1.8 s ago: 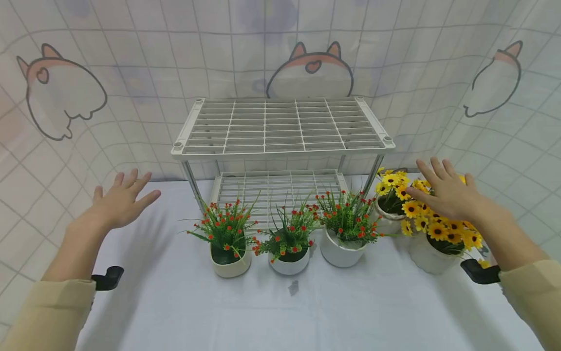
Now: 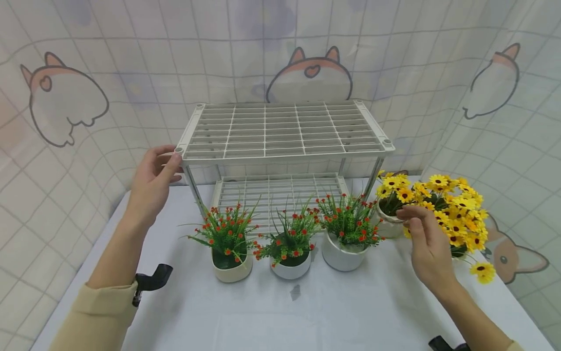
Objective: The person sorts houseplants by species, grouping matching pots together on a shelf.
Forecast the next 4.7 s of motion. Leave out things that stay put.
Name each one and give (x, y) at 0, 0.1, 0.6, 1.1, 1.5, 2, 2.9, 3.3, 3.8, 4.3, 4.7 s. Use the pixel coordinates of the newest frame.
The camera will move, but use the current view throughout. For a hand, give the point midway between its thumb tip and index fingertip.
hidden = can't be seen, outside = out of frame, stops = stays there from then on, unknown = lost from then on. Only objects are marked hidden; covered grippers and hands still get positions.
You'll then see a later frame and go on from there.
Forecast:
large white ribbed pot with red flowers: (345, 241) (345, 241) (345, 241) (345, 241) (345, 241) (347, 240) (350, 240) (353, 240) (364, 236) (368, 221) (366, 193)
right hand: (400, 212) (407, 215) (392, 242) (376, 249) (359, 245) (347, 236) (347, 234) (351, 231) (359, 227) (359, 214) (355, 189)

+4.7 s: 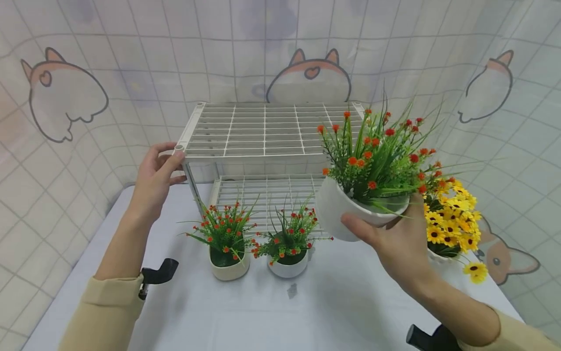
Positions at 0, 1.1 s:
large white ribbed pot with red flowers: (364, 192) (306, 112)
right hand: (353, 188) (298, 115)

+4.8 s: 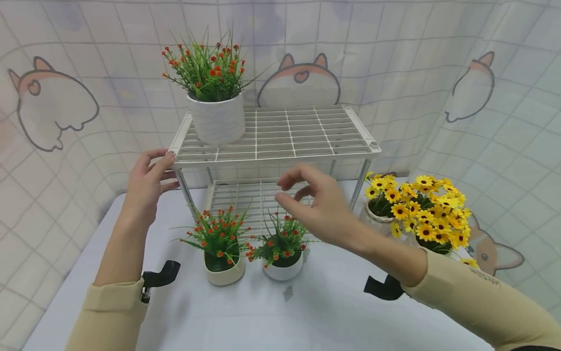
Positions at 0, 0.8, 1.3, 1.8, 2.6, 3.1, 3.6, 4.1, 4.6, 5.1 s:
small round white pot with red flowers: (282, 253) (282, 253) (282, 253) (281, 253) (278, 249) (279, 248) (284, 249) (295, 244) (307, 222) (315, 189)
right hand: (278, 191) (333, 227) (310, 252) (289, 255) (280, 244) (281, 243) (285, 244) (292, 237) (302, 222) (312, 186)

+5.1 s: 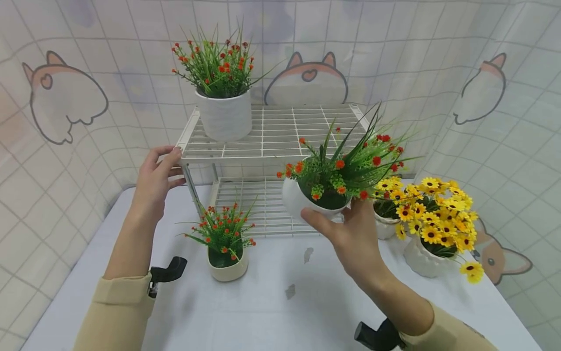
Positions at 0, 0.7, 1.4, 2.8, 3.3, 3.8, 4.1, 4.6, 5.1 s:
small round white pot with red flowers: (322, 187) (303, 112) (292, 100) (282, 95) stops
right hand: (318, 185) (305, 124) (292, 110) (290, 106) (289, 146) (287, 202) (273, 229) (257, 255) (238, 256)

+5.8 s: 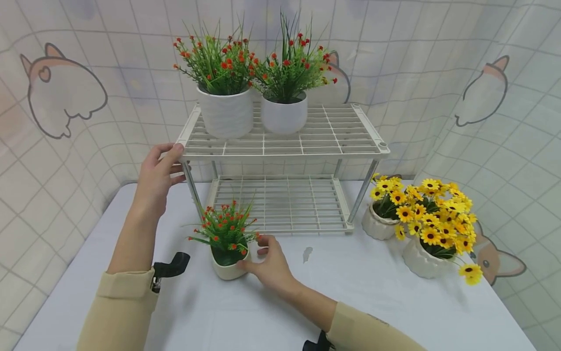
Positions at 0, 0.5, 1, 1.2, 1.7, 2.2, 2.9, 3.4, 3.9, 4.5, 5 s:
cream 'Life' pot with red flowers: (229, 250) (230, 250) (230, 249) (234, 249) (235, 249) (240, 247) (257, 244) (280, 231) (304, 211) (325, 190) (356, 150)
right hand: (249, 247) (240, 253) (233, 249) (240, 248) (238, 247) (245, 244) (262, 246) (283, 236) (308, 219) (329, 200) (357, 164)

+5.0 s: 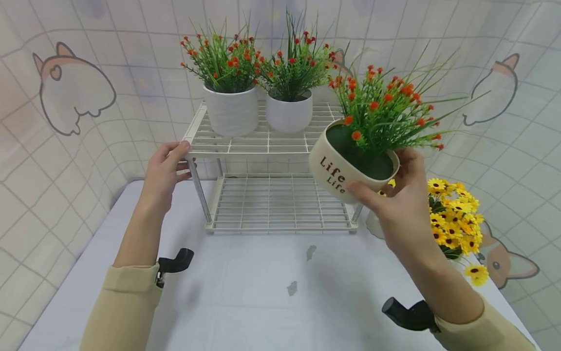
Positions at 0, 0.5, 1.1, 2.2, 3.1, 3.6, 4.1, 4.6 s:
cream 'Life' pot with red flowers: (361, 148) (371, 105) (355, 97) stops
right hand: (362, 162) (372, 119) (356, 107) (381, 160) (420, 232) (438, 259) (450, 255) (440, 240)

